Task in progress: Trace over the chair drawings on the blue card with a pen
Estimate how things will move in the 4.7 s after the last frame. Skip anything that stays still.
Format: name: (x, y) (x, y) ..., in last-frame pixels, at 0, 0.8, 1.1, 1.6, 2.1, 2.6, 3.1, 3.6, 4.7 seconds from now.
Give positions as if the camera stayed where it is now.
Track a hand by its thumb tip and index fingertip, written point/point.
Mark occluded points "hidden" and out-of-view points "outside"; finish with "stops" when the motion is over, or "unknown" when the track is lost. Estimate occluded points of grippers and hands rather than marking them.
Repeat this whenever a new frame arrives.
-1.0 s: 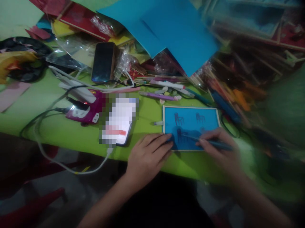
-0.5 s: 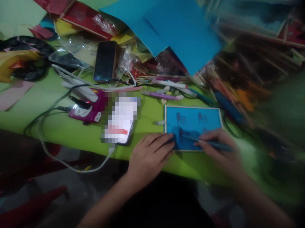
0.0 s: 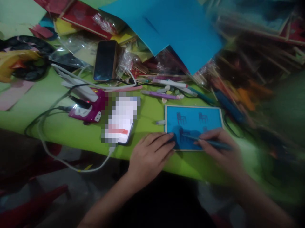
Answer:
blue pen: (209, 142) (208, 141) (207, 141) (206, 142) (239, 137) (250, 138) (252, 139) (258, 140) (244, 134)
right hand: (198, 140)/(203, 141) (198, 140)/(202, 140) (198, 140)/(202, 140) (196, 141)/(201, 141) (234, 132)/(237, 137) (246, 132)/(247, 136) (247, 133)/(247, 136) (255, 134)/(255, 137) (239, 129)/(238, 126)

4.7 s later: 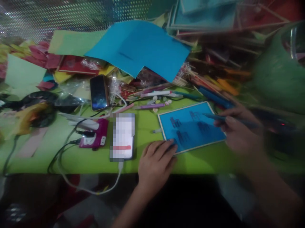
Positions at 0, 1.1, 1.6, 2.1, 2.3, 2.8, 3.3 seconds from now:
blue pen: (229, 120) (199, 136) (200, 136) (200, 136) (200, 135) (200, 135) (206, 130)
right hand: (223, 117)/(223, 114) (190, 135)/(196, 136) (190, 134)/(195, 136) (189, 134)/(195, 136) (191, 134)/(195, 135) (191, 134)/(195, 136) (196, 128)/(200, 130)

